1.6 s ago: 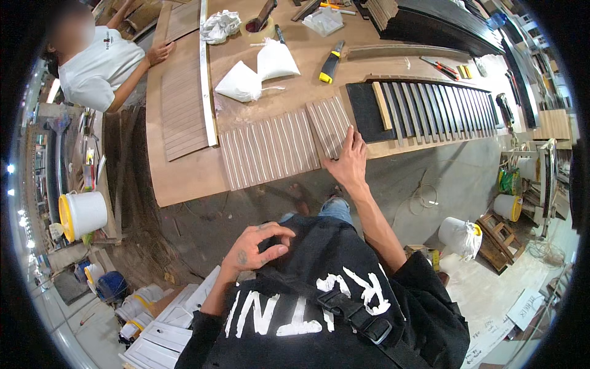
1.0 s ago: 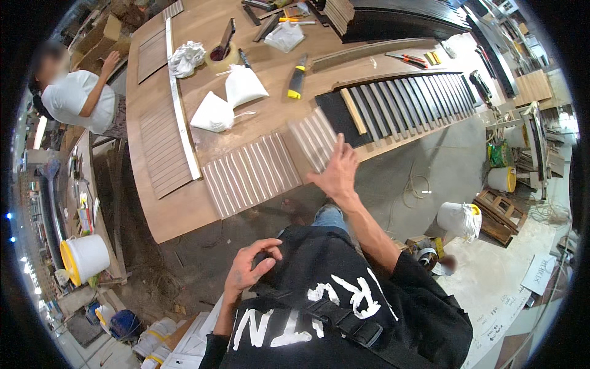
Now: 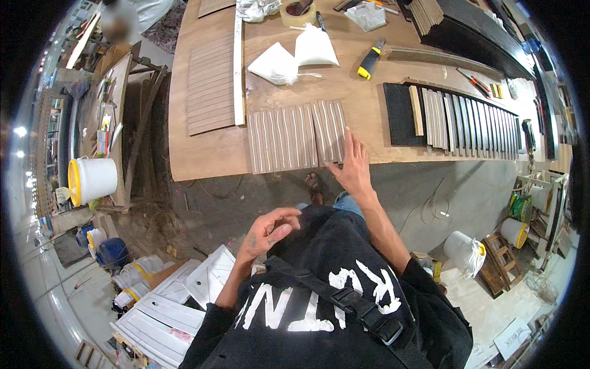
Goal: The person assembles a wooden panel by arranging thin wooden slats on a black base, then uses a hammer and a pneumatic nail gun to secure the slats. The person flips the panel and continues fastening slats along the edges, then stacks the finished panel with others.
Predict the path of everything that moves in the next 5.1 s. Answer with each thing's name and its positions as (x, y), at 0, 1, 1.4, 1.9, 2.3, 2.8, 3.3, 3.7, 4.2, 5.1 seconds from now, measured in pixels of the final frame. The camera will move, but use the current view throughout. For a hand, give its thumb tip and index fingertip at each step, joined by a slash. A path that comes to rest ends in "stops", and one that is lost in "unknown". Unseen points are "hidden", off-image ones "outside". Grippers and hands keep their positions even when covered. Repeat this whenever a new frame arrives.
bunch of thin wooden slats: (330, 131) (464, 120) stops
bunch of thin wooden slats: (297, 137) (297, 137) (299, 135) (302, 129) (303, 126) (446, 159) (509, 139) (509, 132) (512, 137) (512, 137)
bunch of thin wooden slats: (265, 141) (265, 141) (266, 141) (262, 140) (262, 131) (364, 128) (501, 131) (503, 128) (518, 138) (518, 138)
left hand: (289, 227)/(298, 214) (306, 222)/(311, 210) (271, 173)/(239, 151) (281, 169)/(242, 146) (280, 154)/(241, 138) (356, 159)/(321, 122) (487, 147)/(478, 117) (486, 138)/(474, 114) (492, 126)/(481, 105) (509, 116)/(505, 101)
right hand: (328, 164)/(349, 128) (457, 140)/(479, 138) (290, 172)/(311, 131) (299, 160)/(320, 120) (295, 154)/(327, 116) (422, 179)/(463, 167) (494, 150)/(515, 144) (496, 144)/(510, 136) (505, 160)/(513, 147) (510, 160)/(515, 154)

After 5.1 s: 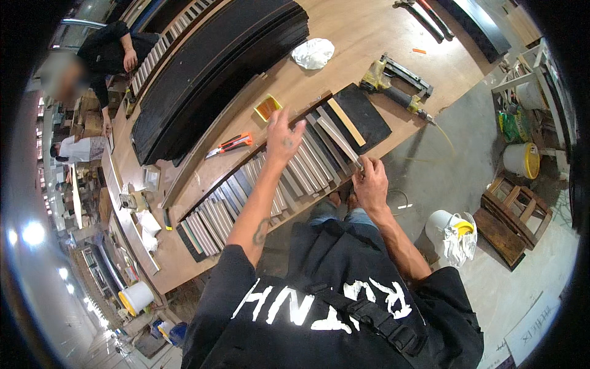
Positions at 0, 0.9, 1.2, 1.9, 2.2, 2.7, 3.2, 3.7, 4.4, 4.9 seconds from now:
bunch of thin wooden slats: (311, 168) (311, 168) (311, 168) (311, 168) (311, 168) (311, 168) (311, 168) (311, 168) (302, 160) (301, 161)
left hand: (302, 123)/(287, 105) (310, 112)/(307, 102) (307, 115)/(305, 105) (308, 117)/(305, 104) (307, 117)/(306, 105) (308, 117)/(308, 104) (300, 121)/(304, 106) (298, 117)/(303, 109) (281, 131)/(282, 118) (279, 134)/(280, 122)
right hand: (358, 170)/(361, 155) (346, 176)/(352, 160) (335, 181)/(338, 162) (354, 174)/(356, 161) (353, 170)/(354, 156) (328, 182)/(329, 163) (342, 177)/(342, 163) (342, 172)/(342, 158) (322, 189)/(323, 174) (332, 176)/(331, 165)

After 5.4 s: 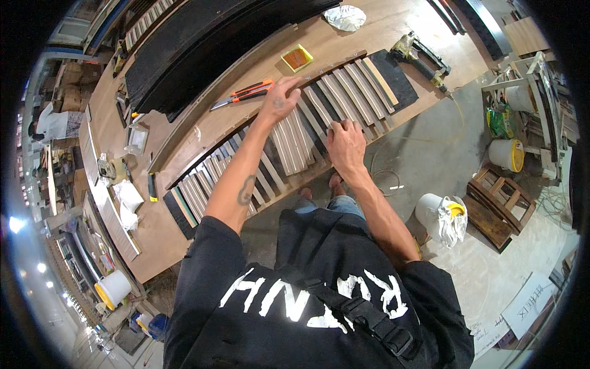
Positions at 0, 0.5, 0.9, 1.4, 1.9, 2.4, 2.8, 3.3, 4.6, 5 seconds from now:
right hand: (331, 133)/(336, 125) (342, 127)/(345, 122) (320, 162)/(322, 138) (337, 150)/(341, 142) (335, 143)/(339, 134) (310, 163)/(314, 150) (317, 160)/(318, 147) (328, 163)/(331, 151) (312, 147)/(314, 144) (279, 144)/(288, 139)

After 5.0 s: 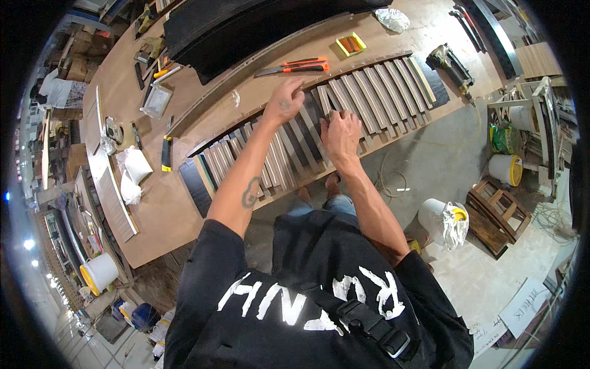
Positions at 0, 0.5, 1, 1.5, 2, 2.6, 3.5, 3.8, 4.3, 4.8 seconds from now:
bunch of thin wooden slats: (277, 166) (277, 166) (277, 166) (277, 166) (277, 166) (277, 166) (277, 166) (277, 166) (277, 166) (266, 157)
left hand: (303, 92)/(304, 78) (249, 122)/(247, 104) (251, 133)/(251, 114) (240, 141)/(240, 122) (260, 125)/(261, 107) (269, 108)/(265, 95) (274, 108)/(276, 95) stops
right hand: (325, 121)/(334, 118) (341, 124)/(346, 120) (337, 117)/(342, 114) (304, 182)/(308, 163) (298, 175)/(303, 164) (318, 165)/(322, 157) (289, 190)/(299, 189) (311, 180)/(315, 175) (307, 160)/(312, 156) (288, 184)/(291, 174)

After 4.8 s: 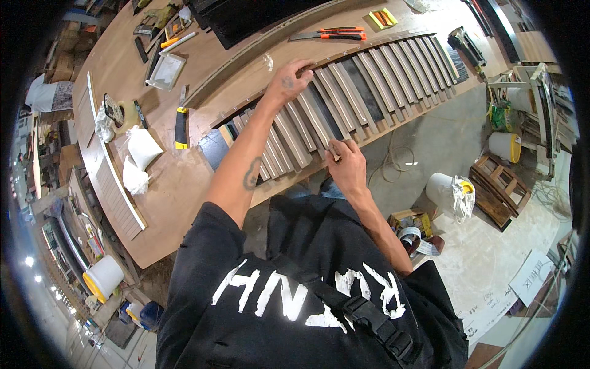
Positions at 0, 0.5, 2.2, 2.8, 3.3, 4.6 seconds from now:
left hand: (311, 73)/(312, 61) (313, 74)/(313, 61) (278, 79)/(281, 70) (268, 83)/(269, 73) (262, 94)/(265, 83) (256, 100)/(260, 85)
right hand: (328, 154)/(331, 143) (325, 149)/(332, 141) (324, 133)/(327, 128) (307, 135)/(312, 121) (313, 147)/(316, 138) (294, 156)/(297, 142)

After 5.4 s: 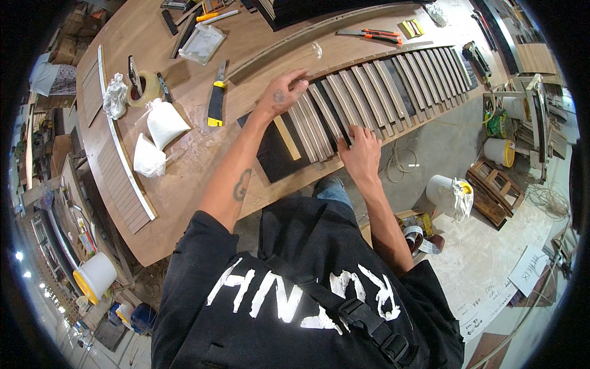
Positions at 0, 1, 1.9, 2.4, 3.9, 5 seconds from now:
left hand: (306, 84)/(306, 71) (302, 83)/(301, 71) (244, 96)/(262, 81) (287, 73)/(281, 67) (287, 79)/(285, 74) (279, 100)/(272, 91)
right hand: (342, 141)/(351, 128) (335, 137)/(349, 126) (331, 153)/(335, 140) (327, 152)/(328, 140) (304, 164)/(313, 159) (311, 162)/(322, 165)

